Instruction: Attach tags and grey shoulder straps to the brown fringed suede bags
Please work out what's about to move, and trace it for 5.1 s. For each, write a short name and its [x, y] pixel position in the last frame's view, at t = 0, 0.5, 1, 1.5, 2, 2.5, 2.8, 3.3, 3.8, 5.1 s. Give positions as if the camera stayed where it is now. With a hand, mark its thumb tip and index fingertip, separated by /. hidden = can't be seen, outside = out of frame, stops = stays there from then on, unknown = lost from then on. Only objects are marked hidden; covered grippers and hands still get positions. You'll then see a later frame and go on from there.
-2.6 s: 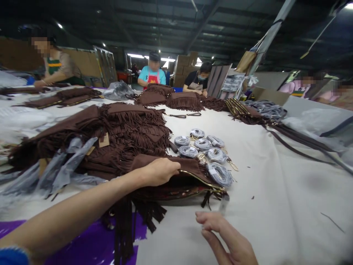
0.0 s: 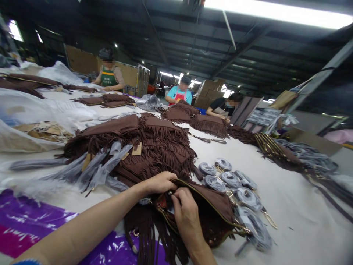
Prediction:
brown fringed suede bag: [199, 212] [201, 212] [198, 211] [202, 209] [202, 210] [210, 216] [216, 213] stops
coiled grey shoulder strap: [215, 183] [215, 183] [215, 183] [215, 183] [205, 179] [175, 171] [165, 166] [151, 182] [155, 181] [162, 188]
left hand: [176, 189]/[177, 188] [175, 188]/[178, 185] [176, 186]/[179, 186] [196, 177]/[202, 180] [197, 181]/[202, 180] [197, 186]/[193, 183] [188, 176]/[188, 178] [180, 187]/[180, 190] [182, 188]/[184, 195] [199, 204]/[194, 213]
right hand: [178, 195]/[174, 203] [177, 195]/[170, 199] [172, 192]/[167, 194] [179, 205]/[177, 214] [180, 210]/[176, 211] [181, 208]/[179, 211] [197, 194]/[190, 197] [188, 193]/[190, 199] [186, 191]/[188, 197] [207, 196]/[199, 191]

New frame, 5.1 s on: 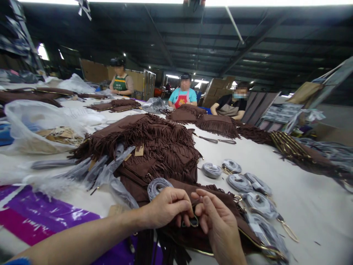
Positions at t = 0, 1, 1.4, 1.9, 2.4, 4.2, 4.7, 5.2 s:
brown fringed suede bag: [212, 219] [214, 218] [214, 218] [213, 218] [213, 218] [210, 219] [203, 225] [202, 212]
left hand: [194, 206]/[190, 215] [186, 205]/[190, 200] [186, 206]/[190, 199] [186, 208]/[189, 202] [183, 209]/[188, 207] [178, 220]/[181, 226] [156, 225]/[168, 228] [174, 197]/[182, 200]
right hand: [204, 198]/[197, 193] [192, 201]/[190, 201] [190, 202]/[191, 205] [187, 205]/[189, 209] [185, 208]/[187, 216] [223, 226]/[229, 216] outside/[275, 247] outside

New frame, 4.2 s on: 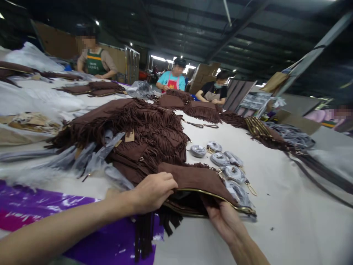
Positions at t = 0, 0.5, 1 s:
brown fringed suede bag: [197, 188] [193, 193] [191, 185]
left hand: [171, 193]/[174, 198] [153, 200]/[163, 201] [166, 176]/[174, 178]
right hand: [208, 192]/[212, 185] [253, 215]/[242, 201] [241, 224]/[232, 218]

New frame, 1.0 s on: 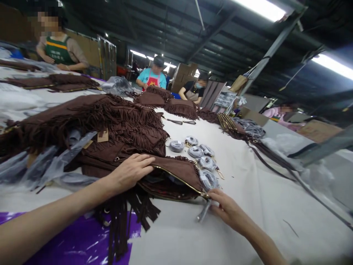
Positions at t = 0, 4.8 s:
left hand: [144, 173]/[152, 174] [5, 190]/[26, 186]

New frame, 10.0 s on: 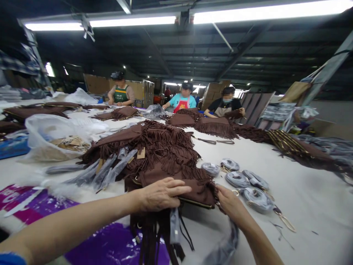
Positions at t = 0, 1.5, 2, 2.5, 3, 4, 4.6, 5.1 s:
brown fringed suede bag: [178, 188] [185, 209] [181, 205] [180, 206] [178, 209] [181, 207] [180, 206] [189, 210]
left hand: [176, 206]/[174, 209] [166, 198]/[164, 202] [169, 178]/[165, 181] [169, 180]/[166, 184] [191, 217]/[198, 223] [201, 204]/[208, 210] [199, 202]/[201, 208] [224, 195]/[222, 200]
right hand: [214, 188]/[211, 194] [237, 194]/[238, 200] [235, 218]/[237, 223] [229, 242]/[236, 258] [203, 197]/[208, 211] [213, 212]/[211, 218] [209, 209]/[206, 213] [214, 203]/[210, 209]

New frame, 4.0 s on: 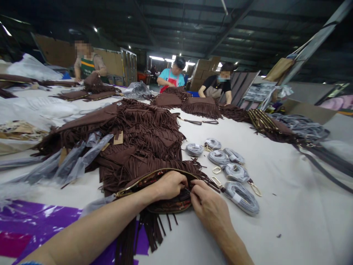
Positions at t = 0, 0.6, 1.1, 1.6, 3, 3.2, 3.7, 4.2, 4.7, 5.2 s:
brown fringed suede bag: [163, 191] [161, 190] [169, 197] [169, 195] [167, 202] stops
coiled grey shoulder strap: [242, 197] [242, 197] [242, 197] [240, 193] [197, 171] [194, 171] [191, 171] stops
left hand: [183, 187]/[189, 190] [181, 185]/[182, 190] [205, 177]/[202, 183] [219, 183]/[221, 184] [188, 176]/[191, 181] [188, 180]/[191, 186] [194, 190]/[194, 187] [187, 181]/[186, 187] [196, 184]/[188, 180] [198, 188]/[192, 184]
right hand: [194, 193]/[191, 198] [190, 190]/[187, 194] [195, 186]/[191, 192] [192, 193]/[186, 195] [194, 180]/[194, 190] [193, 181]/[192, 189] [191, 185]/[192, 186] [193, 184]/[194, 181] [204, 186]/[203, 181] [198, 187]/[196, 186]

